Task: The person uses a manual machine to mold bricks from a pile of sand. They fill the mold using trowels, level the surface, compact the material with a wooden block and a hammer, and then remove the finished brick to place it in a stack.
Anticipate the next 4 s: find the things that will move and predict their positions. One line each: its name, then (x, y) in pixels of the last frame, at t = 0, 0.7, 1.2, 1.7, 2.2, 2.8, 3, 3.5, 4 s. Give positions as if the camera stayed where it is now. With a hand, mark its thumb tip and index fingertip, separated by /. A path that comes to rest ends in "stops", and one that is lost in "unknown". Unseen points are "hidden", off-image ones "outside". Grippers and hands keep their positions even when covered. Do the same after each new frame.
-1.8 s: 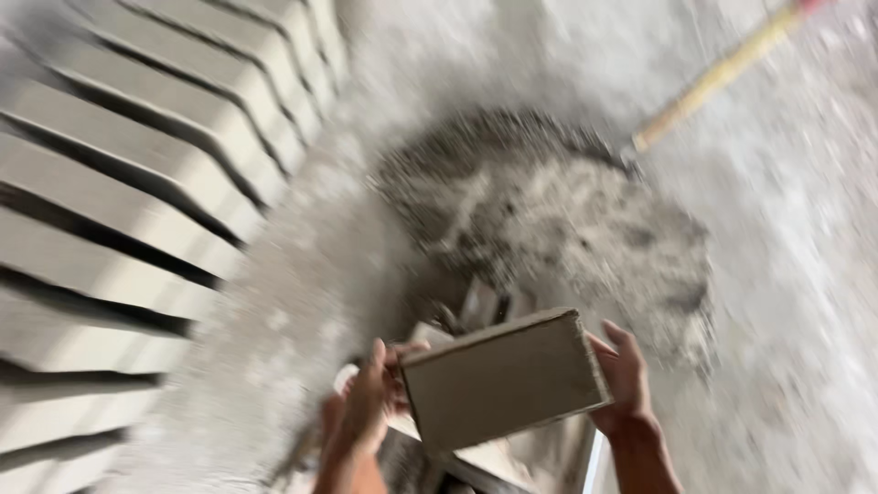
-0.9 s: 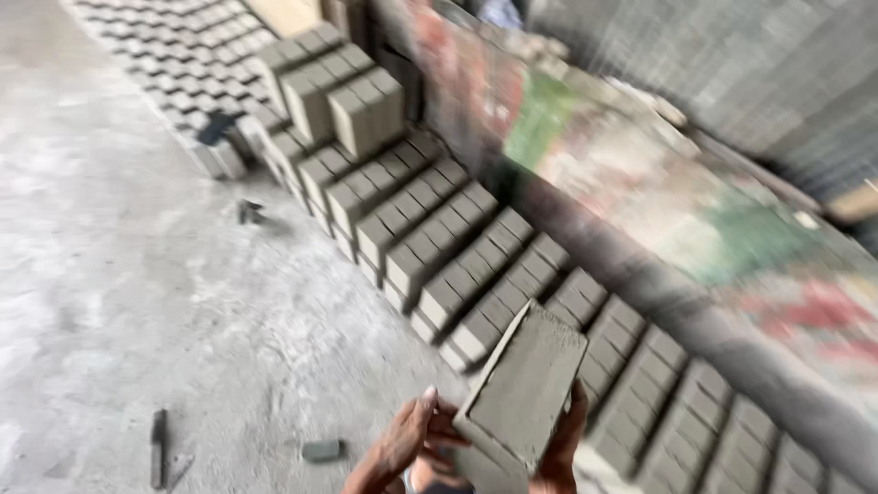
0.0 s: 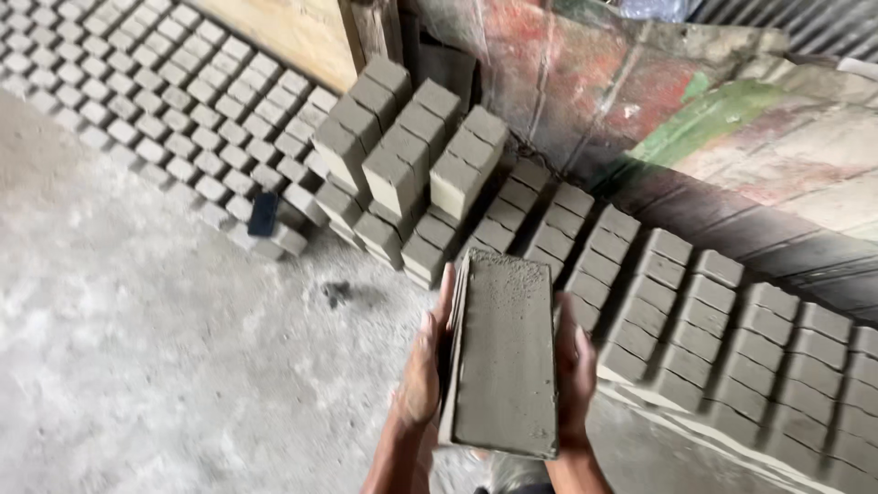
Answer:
gray molded brick: (505, 354) (425, 183) (438, 211) (438, 196) (438, 196) hidden hidden hidden hidden
black rectangular base plate: hidden hidden (416, 221) (417, 222) (388, 279) outside outside outside outside
left hand: (427, 327)/(450, 276) (411, 199)/(421, 195) (408, 254)/(415, 248) (413, 246)/(414, 233) (373, 271)/(383, 240) outside outside outside outside
right hand: (570, 309)/(546, 301) (457, 230)/(456, 223) (470, 226)/(467, 222) (462, 249)/(457, 243) (429, 280)/(427, 273) outside outside outside outside

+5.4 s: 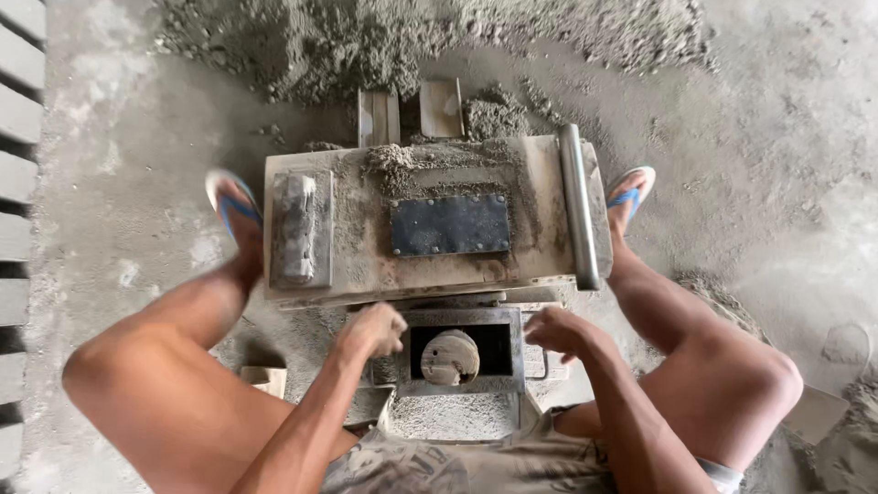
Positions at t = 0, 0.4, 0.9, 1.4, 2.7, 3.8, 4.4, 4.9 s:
metal brick mold with handles: (460, 350) (463, 363) (467, 332) (453, 226) hidden hidden (454, 231) (454, 231)
long ridged scoop: (379, 118) (379, 118) (379, 118) (379, 118) (406, 99) (375, 144) (391, 82) (400, 53)
wide curved scoop: (440, 108) (440, 108) (440, 108) (440, 108) (441, 4) (455, 126) (482, 73) (530, 51)
left hand: (397, 352)/(400, 359) (382, 350)/(380, 357) (333, 296)/(347, 326) (337, 203)/(347, 220) (394, 77)/(395, 90) (368, 160)/(371, 161) (387, 113)/(392, 107) (401, 100)/(402, 96)
right hand: (527, 349)/(523, 341) (541, 359)/(544, 348) (597, 293)/(582, 310) (561, 179)/(542, 199) (458, 11)/(461, 6) (466, 144)/(464, 153) (484, 102)/(487, 113) (527, 110)/(518, 114)

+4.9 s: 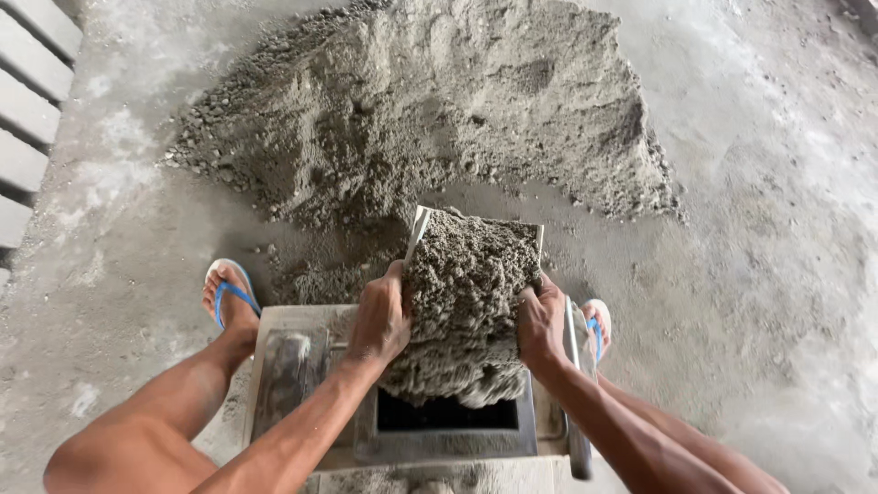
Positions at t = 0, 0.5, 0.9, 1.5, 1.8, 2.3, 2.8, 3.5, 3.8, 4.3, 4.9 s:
long ridged scoop: (413, 247) (433, 279) (450, 343) (355, 299) (349, 322) (395, 300) (404, 342) (418, 303) (412, 342) (445, 364) (337, 282)
wide curved scoop: (536, 261) (527, 288) (505, 450) (459, 307) (433, 310) (428, 342) (491, 345) (494, 337) (504, 336) (453, 410) (554, 281)
left hand: (411, 297)/(412, 289) (413, 322)/(411, 311) (410, 348)/(445, 339) (349, 312)/(345, 321) (349, 346)/(345, 352) (381, 375)/(374, 351) (404, 436)/(399, 405) (396, 356)/(397, 343) (412, 435)/(402, 380) (397, 392)/(436, 368) (340, 272)/(332, 266)
right hand: (530, 307)/(522, 309) (558, 327)/(542, 327) (549, 463)/(507, 452) (460, 297)/(465, 300) (440, 300)/(441, 294) (465, 366)/(436, 360) (516, 413)/(512, 376) (538, 368)/(514, 354) (534, 401)/(526, 369) (505, 402)/(508, 427) (539, 269)/(554, 279)

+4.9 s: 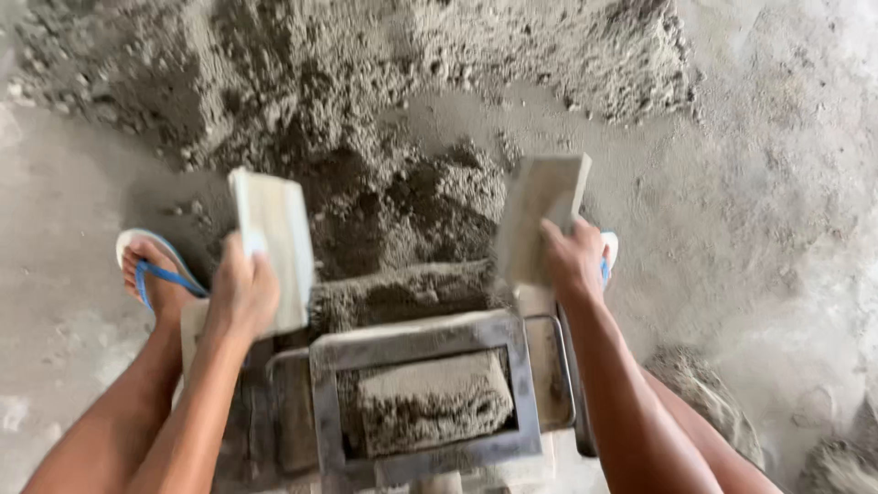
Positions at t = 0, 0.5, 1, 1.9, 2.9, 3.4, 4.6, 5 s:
long ridged scoop: (274, 251) (321, 207) stops
wide curved scoop: (542, 222) (421, 171) stops
wooden tamping block: hidden hidden outside outside (438, 421) (432, 450) (405, 417) (414, 432)
metal rod hammer: (579, 398) (579, 398) (579, 398) (579, 398) (583, 360) outside outside outside
left hand: (258, 260)/(250, 247) (295, 259)/(302, 266) (59, 454)/(75, 450) outside (513, 455)/(476, 396) (514, 474)/(471, 405) (385, 483)/(359, 374) (380, 479)/(357, 380)
right hand: (528, 229)/(547, 237) (555, 339)/(537, 372) (145, 392)/(162, 391) outside (560, 348)/(579, 349) outside outside outside

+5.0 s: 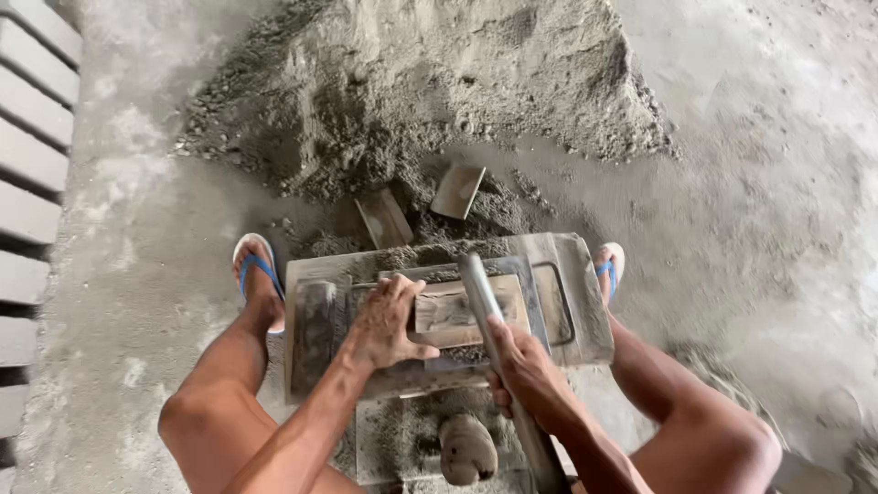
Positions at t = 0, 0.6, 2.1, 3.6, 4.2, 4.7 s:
wooden tamping block: (460, 312) (466, 305) outside hidden hidden hidden
metal rod hammer: (510, 370) (573, 351) hidden (551, 324) stops
flat rectangular metal trowel: (785, 431) (785, 431) hidden hidden outside (740, 486)
left hand: (434, 357)/(419, 283) (490, 347)/(471, 281) outside (677, 297)/(666, 272) outside/(859, 439) outside/(836, 437)
right hand: (493, 320)/(486, 351) (562, 313)/(558, 339) outside/(191, 493) (760, 311)/(763, 311) outside (694, 464)/(683, 463)

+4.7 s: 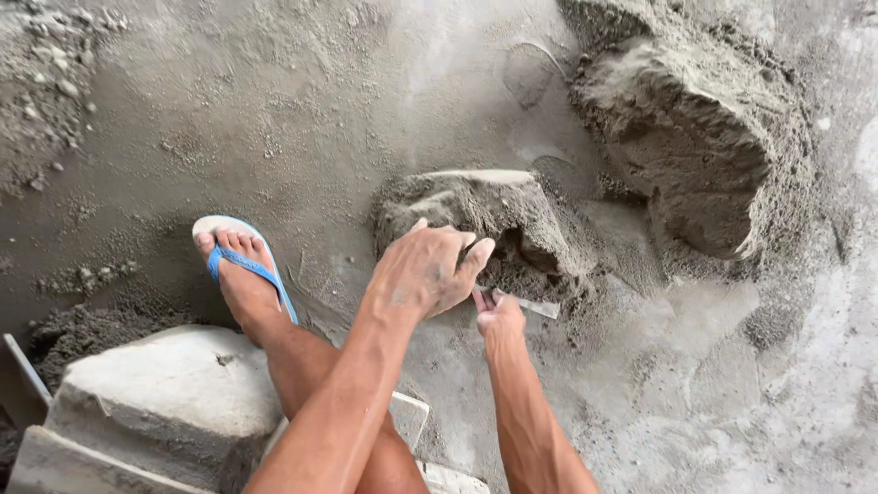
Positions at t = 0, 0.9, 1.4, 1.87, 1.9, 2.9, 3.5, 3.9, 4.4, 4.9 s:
flat rectangular metal trowel: (519, 302) outside outside outside outside outside outside outside outside outside
left hand: (490, 244)/(467, 261) outside outside outside outside outside outside outside outside outside
right hand: (497, 296)/(496, 297) outside outside outside outside outside outside outside outside outside

